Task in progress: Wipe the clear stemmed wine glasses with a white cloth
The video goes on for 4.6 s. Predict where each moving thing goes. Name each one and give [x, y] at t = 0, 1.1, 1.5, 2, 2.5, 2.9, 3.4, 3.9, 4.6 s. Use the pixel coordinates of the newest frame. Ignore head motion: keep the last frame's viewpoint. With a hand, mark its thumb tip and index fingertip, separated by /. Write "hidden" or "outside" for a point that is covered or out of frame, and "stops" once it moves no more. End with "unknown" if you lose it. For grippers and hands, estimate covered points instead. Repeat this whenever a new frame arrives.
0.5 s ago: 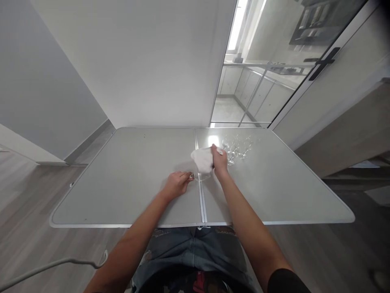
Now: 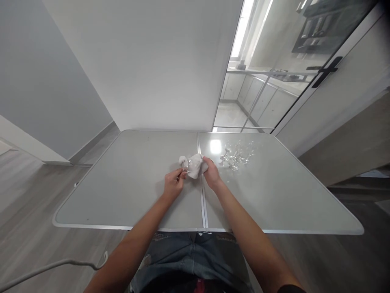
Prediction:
white cloth: [194, 165] [195, 173] [193, 172] [195, 173] [191, 172] [186, 169] [188, 170] [192, 183] [195, 165]
clear stemmed wine glass: [190, 166] [194, 162] hidden hidden hidden [187, 160] [188, 161] [182, 167] [178, 166]
left hand: [185, 173]/[185, 180] [192, 176]/[187, 184] [193, 178]/[188, 184] [195, 183]/[189, 186] [194, 181]/[186, 184] [187, 179]/[183, 184] [184, 173]/[183, 175] [180, 167]/[179, 158] [176, 167]/[176, 159]
right hand: [206, 156]/[201, 160] [192, 167]/[191, 162] [196, 167]/[193, 164] [196, 164]/[198, 163] [189, 165]/[192, 163] [182, 170]/[185, 164] [189, 167]/[189, 163] [186, 174]/[185, 175] [203, 158]/[200, 160]

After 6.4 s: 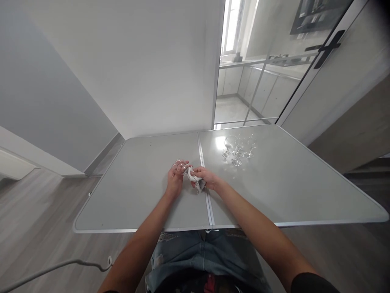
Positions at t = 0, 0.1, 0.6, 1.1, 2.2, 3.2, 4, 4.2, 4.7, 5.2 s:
white cloth: [196, 179] [189, 175] [196, 180] [197, 180] [188, 173] [194, 171] [192, 173] [195, 167] [192, 172] [195, 166]
clear stemmed wine glass: [184, 169] [183, 169] [184, 169] [185, 170] [182, 169] [181, 172] [175, 176] [173, 176] [174, 176] [176, 177]
left hand: [180, 168]/[183, 163] [182, 166]/[183, 163] [180, 168]/[185, 163] [181, 170]/[186, 164] [182, 166]/[183, 163] [191, 172]/[187, 168] [189, 171]/[183, 173] [188, 171]/[183, 172] [188, 171]/[184, 172] [191, 172]/[187, 173]
right hand: [189, 173]/[191, 180] [187, 174]/[191, 177] [190, 174]/[193, 180] [190, 176]/[193, 181] [189, 174]/[189, 173] [191, 166]/[192, 166] [194, 163]/[192, 164] [196, 161]/[194, 161] [194, 163]/[192, 164] [197, 160]/[194, 159]

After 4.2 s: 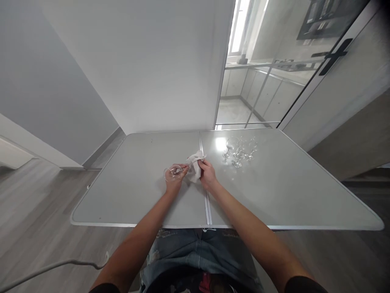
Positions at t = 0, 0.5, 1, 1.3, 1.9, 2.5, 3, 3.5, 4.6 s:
white cloth: [196, 166] [193, 171] [196, 165] [197, 164] [197, 171] [191, 176] [263, 172] [252, 164] [212, 193]
clear stemmed wine glass: [174, 173] [175, 173] [178, 174] [180, 174] [177, 167] [188, 165] [272, 163] [258, 158] [251, 163]
left hand: [188, 169]/[183, 170] [189, 169]/[185, 170] [192, 170]/[187, 171] [192, 171]/[188, 171] [186, 166]/[183, 166] [193, 172]/[189, 167] [196, 173]/[193, 179] [197, 175]/[193, 180] [199, 185]/[191, 190]
right hand: [197, 160]/[195, 159] [195, 161]/[193, 162] [198, 159]/[195, 158] [201, 158]/[197, 156] [200, 162]/[200, 169] [193, 173]/[190, 172] [259, 168]/[257, 166] [250, 163]/[250, 163] [202, 189]/[210, 190]

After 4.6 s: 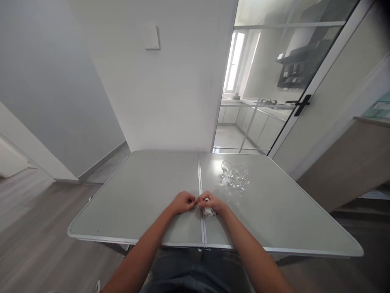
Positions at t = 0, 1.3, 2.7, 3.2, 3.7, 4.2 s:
white cloth: [208, 210] [208, 211] [247, 189] [208, 188] [161, 185] [211, 188]
clear stemmed wine glass: [241, 182] [241, 182] [247, 179] [209, 174] [158, 177] [159, 175]
clear stemmed wine glass: [231, 181] [231, 181] [235, 178] [161, 174] [149, 175] [149, 177]
left hand: [197, 203]/[189, 208] [196, 202]/[189, 207] [238, 183]/[235, 186] [165, 179]/[166, 183] [151, 180]/[152, 182] [173, 184]/[171, 184]
right hand: [199, 206]/[206, 207] [199, 207]/[206, 208] [244, 184]/[244, 184] [204, 183]/[204, 186] [159, 180]/[160, 181] [209, 185]/[209, 186]

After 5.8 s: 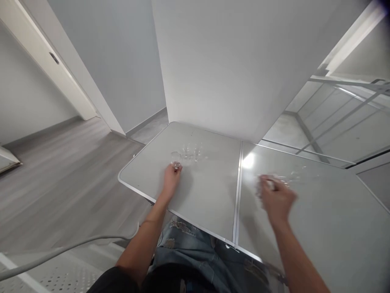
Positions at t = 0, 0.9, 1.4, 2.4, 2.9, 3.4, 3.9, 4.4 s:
white cloth: [265, 187] [193, 173] [232, 187] [240, 179] [208, 173] [223, 182] [258, 177] [258, 172]
clear stemmed wine glass: [279, 182] [192, 162] stops
round clear stemmed wine glass: [283, 175] [283, 175] [283, 175] [247, 166] [209, 158] stops
right hand: [265, 180]/[262, 178] [192, 170]/[192, 171] [229, 178]/[229, 182] [235, 167]/[236, 169] [203, 165]/[205, 170] [220, 166]/[217, 169] [280, 162]/[262, 158] [271, 166]/[266, 167]

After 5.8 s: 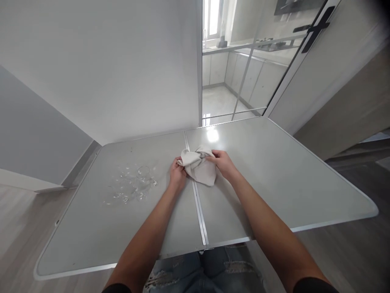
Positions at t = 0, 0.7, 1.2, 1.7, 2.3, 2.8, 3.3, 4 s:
white cloth: [199, 166] [212, 162] [207, 162] [207, 166] [217, 160] [212, 159] [210, 155] [207, 167]
round clear stemmed wine glass: [146, 176] [146, 176] [146, 176] [146, 176] [146, 176] [146, 176] [158, 167] [197, 165]
left hand: [186, 162]/[183, 160] [198, 172]/[198, 163] [193, 165]/[189, 158] [186, 162]/[185, 161] [194, 175]/[191, 174] [166, 192]/[149, 188] [168, 170]/[163, 168] [193, 171]/[191, 166]
right hand: [206, 158]/[204, 154] [221, 147]/[223, 132] [216, 162]/[215, 148] [219, 149]/[219, 154] [229, 148]/[230, 147] [218, 155]/[220, 149] [220, 145]/[218, 148] [203, 158]/[199, 152]

